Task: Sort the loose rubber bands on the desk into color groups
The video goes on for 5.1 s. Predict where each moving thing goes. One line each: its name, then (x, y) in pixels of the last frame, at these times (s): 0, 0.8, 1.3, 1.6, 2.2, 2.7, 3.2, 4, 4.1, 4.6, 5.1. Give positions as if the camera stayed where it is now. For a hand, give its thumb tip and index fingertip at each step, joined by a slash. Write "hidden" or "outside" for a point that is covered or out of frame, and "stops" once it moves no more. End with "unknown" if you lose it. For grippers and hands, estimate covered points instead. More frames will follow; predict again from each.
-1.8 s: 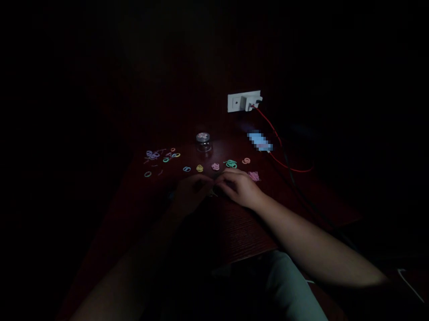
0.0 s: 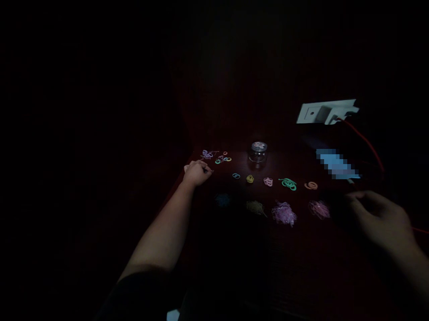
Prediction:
thin purple rubber band: hidden (239, 168) (270, 191) (270, 194) (274, 195) (271, 196) (287, 194) (284, 206) hidden hidden hidden
left hand: (211, 172)/(210, 172) (239, 167)/(239, 169) (269, 190)/(266, 196) (272, 194)/(268, 200) (274, 199)/(271, 194) (272, 196)/(269, 199) (266, 196)/(264, 199) (267, 196)/(265, 199) (266, 196)/(265, 199) (254, 185)/(252, 188) (216, 166)/(215, 162)
right hand: (345, 200)/(347, 201) (307, 192)/(302, 185) (272, 194)/(268, 188) (274, 194)/(272, 197) (278, 196)/(277, 200) (276, 199)/(272, 197) (291, 194)/(290, 197) (288, 207)/(288, 208) (291, 203)/(291, 207) (295, 196)/(293, 199) (289, 198)/(291, 205)

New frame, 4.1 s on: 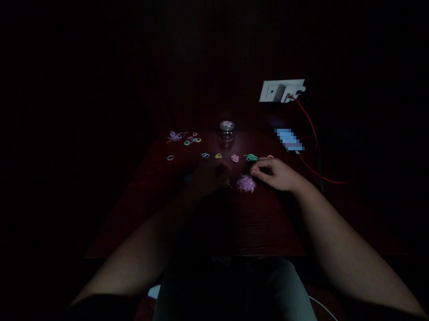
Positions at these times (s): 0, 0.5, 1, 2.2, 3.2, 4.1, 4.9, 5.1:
left hand: (231, 169)/(230, 172) (221, 161)/(219, 164) (185, 148)/(184, 144) (185, 143)/(186, 145) (183, 141)/(186, 142) (184, 140)/(187, 143) (192, 141)/(193, 140) (186, 140)/(187, 138)

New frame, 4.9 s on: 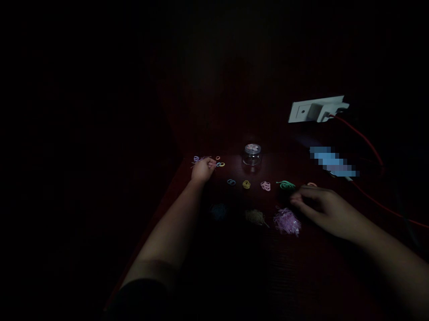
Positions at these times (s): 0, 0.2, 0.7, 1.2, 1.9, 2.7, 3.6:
thin pale rubber band: hidden hidden hidden hidden (218, 165) (215, 162) (271, 207)
left hand: (215, 166)/(216, 164) (209, 164)/(210, 163) (215, 169)/(217, 165) (215, 168)/(216, 168) (218, 166)/(219, 166) (214, 163)/(218, 162) (274, 210)/(259, 183)
right hand: (292, 202)/(295, 208) (292, 202)/(295, 208) (291, 202)/(296, 208) (291, 201)/(295, 208) (290, 202)/(292, 206) (291, 200)/(293, 205) (276, 210)/(273, 211)

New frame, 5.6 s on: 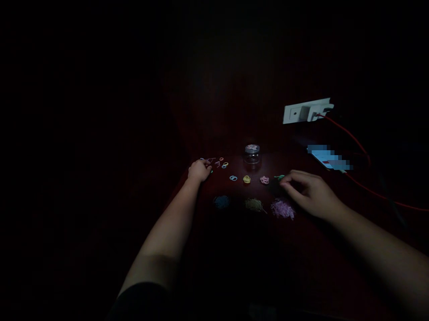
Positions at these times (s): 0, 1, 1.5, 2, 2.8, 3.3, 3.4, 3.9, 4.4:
thin purple rubber band: hidden hidden hidden hidden (218, 167) (216, 168) (217, 167) (237, 170) (269, 189)
left hand: (210, 167)/(210, 165) (216, 161)/(215, 163) (215, 163)/(215, 164) (216, 162)/(216, 162) (219, 169)/(217, 168) (215, 170)/(216, 169) (215, 169)/(216, 168) (237, 170)/(236, 171) (264, 189)/(264, 189)
right hand: (282, 184)/(282, 188) (284, 184)/(285, 189) (284, 184)/(285, 188) (283, 184)/(284, 188) (284, 183)/(285, 186) (284, 183)/(284, 187) (284, 183)/(284, 187) (277, 189)/(274, 178) (275, 189)/(274, 190)

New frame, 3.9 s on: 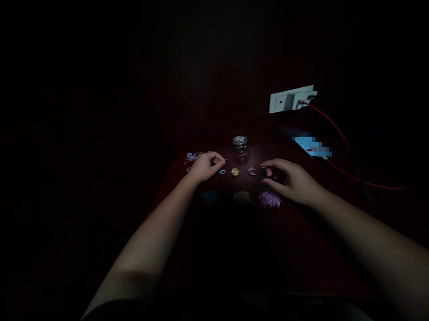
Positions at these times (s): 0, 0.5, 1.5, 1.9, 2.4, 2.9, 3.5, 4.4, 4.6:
thin purple rubber band: (225, 162) (257, 179) (268, 187) (270, 190) hidden hidden hidden hidden hidden
thin pink rubber band: hidden hidden hidden hidden hidden hidden hidden (222, 158) (249, 172)
left hand: (225, 162)/(224, 163) (252, 180)/(252, 179) (248, 200)/(254, 187) (246, 200)/(253, 197) (244, 202)/(253, 198) (247, 207)/(251, 201) (207, 167)/(202, 162) (223, 159)/(220, 166) (250, 173)/(245, 178)
right hand: (265, 179)/(261, 167) (262, 179)/(261, 180) (271, 184)/(272, 185) (276, 189)/(273, 190) (274, 183)/(268, 184) (272, 179)/(268, 180) (272, 175)/(267, 175) (266, 178)/(260, 174) (261, 182)/(253, 171)

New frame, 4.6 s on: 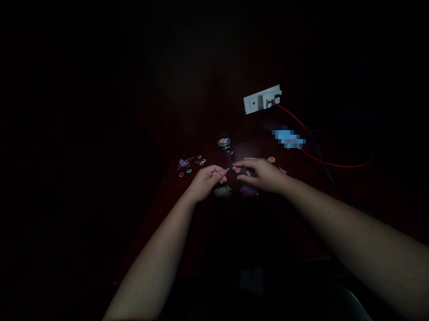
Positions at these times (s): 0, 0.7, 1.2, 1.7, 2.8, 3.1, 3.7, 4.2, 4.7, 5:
thin pink rubber band: (227, 171) (232, 179) (235, 182) (234, 180) (232, 181) (233, 182) (271, 150) (278, 171) hidden hidden
left hand: (226, 172)/(225, 177) (229, 181)/(230, 179) (234, 183)/(236, 182) (236, 185)/(238, 181) (233, 183)/(230, 179) (231, 184)/(230, 179) (221, 179)/(222, 181) (221, 180)/(221, 181) (178, 169)/(183, 167) (177, 174)/(180, 172)
right hand: (237, 178)/(231, 169) (236, 179)/(236, 181) (234, 183)/(236, 185) (234, 181)/(234, 179) (234, 181)/(241, 185) (234, 181)/(240, 185) (273, 151)/(277, 157) (280, 167)/(287, 173) unknown

